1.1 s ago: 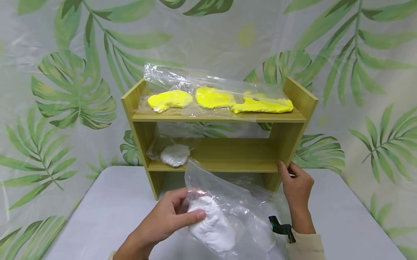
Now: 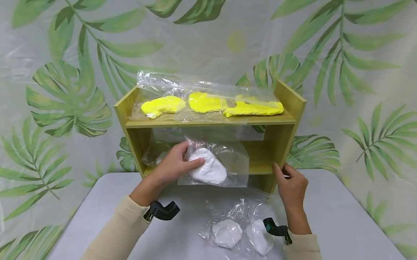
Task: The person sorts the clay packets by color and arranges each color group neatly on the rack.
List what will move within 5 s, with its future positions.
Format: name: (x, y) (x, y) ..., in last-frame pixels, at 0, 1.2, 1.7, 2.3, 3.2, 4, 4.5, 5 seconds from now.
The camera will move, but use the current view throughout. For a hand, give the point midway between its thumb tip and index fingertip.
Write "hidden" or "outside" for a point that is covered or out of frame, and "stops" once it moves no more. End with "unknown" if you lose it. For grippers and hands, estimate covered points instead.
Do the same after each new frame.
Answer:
white clay packet: (207, 166) (200, 159) (199, 160) stops
left hand: (206, 156) (194, 154) (193, 156) (191, 154) (188, 159) (198, 184) (200, 191) (203, 198)

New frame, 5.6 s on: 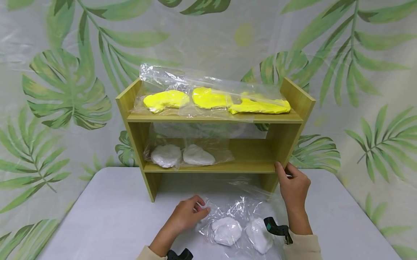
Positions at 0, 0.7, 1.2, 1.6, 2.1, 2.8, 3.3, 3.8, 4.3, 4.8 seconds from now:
white clay packet: (227, 231) (227, 231) (227, 232) (228, 232) (218, 227) (221, 227) (223, 230) (216, 220) (215, 216) (219, 217)
left hand: (210, 207) (211, 215) (211, 221) (208, 223) (204, 209) (214, 214) (213, 224) (212, 210) (213, 206) (218, 205)

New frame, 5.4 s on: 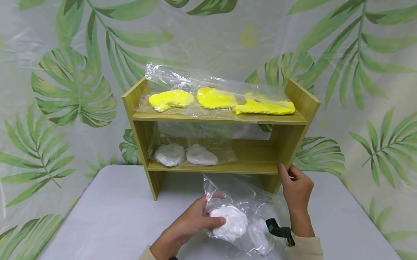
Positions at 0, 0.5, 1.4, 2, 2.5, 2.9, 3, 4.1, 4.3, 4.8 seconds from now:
white clay packet: (229, 222) (235, 231) (238, 240) (233, 204) (229, 172) (233, 156) (233, 154) (225, 152) stops
left hand: (228, 208) (232, 213) (235, 218) (231, 192) (229, 166) (233, 150) (233, 147) (225, 145) (223, 149) (217, 151)

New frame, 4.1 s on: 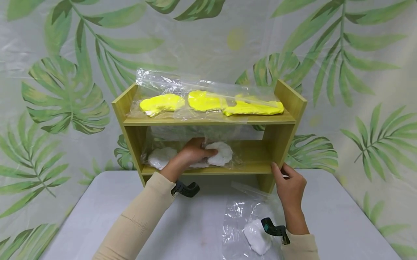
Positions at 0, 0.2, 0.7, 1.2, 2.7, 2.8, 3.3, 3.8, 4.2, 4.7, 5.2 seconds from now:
left hand: (218, 146) (217, 151) (211, 153) (211, 151) (210, 175) (212, 179) (219, 193) (222, 202) (225, 209) (231, 221) (234, 225)

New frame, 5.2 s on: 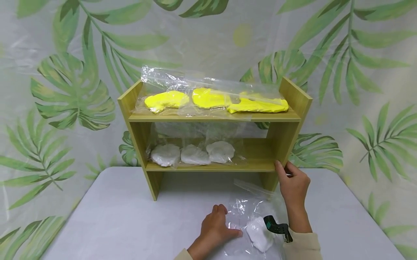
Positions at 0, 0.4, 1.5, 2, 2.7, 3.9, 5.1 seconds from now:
white clay packet: (260, 234) (259, 234) (240, 228) (240, 227) (237, 226) (226, 231) (229, 212)
left hand: (236, 222) (236, 225) (224, 211) (229, 212) (228, 219) (224, 216) (221, 197)

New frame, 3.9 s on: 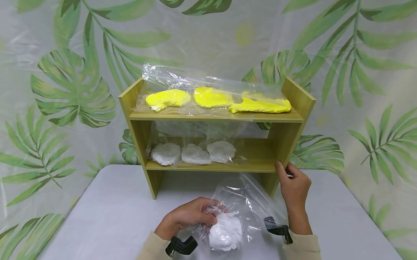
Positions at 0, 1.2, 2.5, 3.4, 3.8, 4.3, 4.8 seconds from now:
white clay packet: (226, 232) (229, 213) (240, 158) (251, 145) (251, 148) stops
left hand: (224, 216) (222, 197) (231, 150) (246, 138) (245, 140) (246, 143) (245, 136)

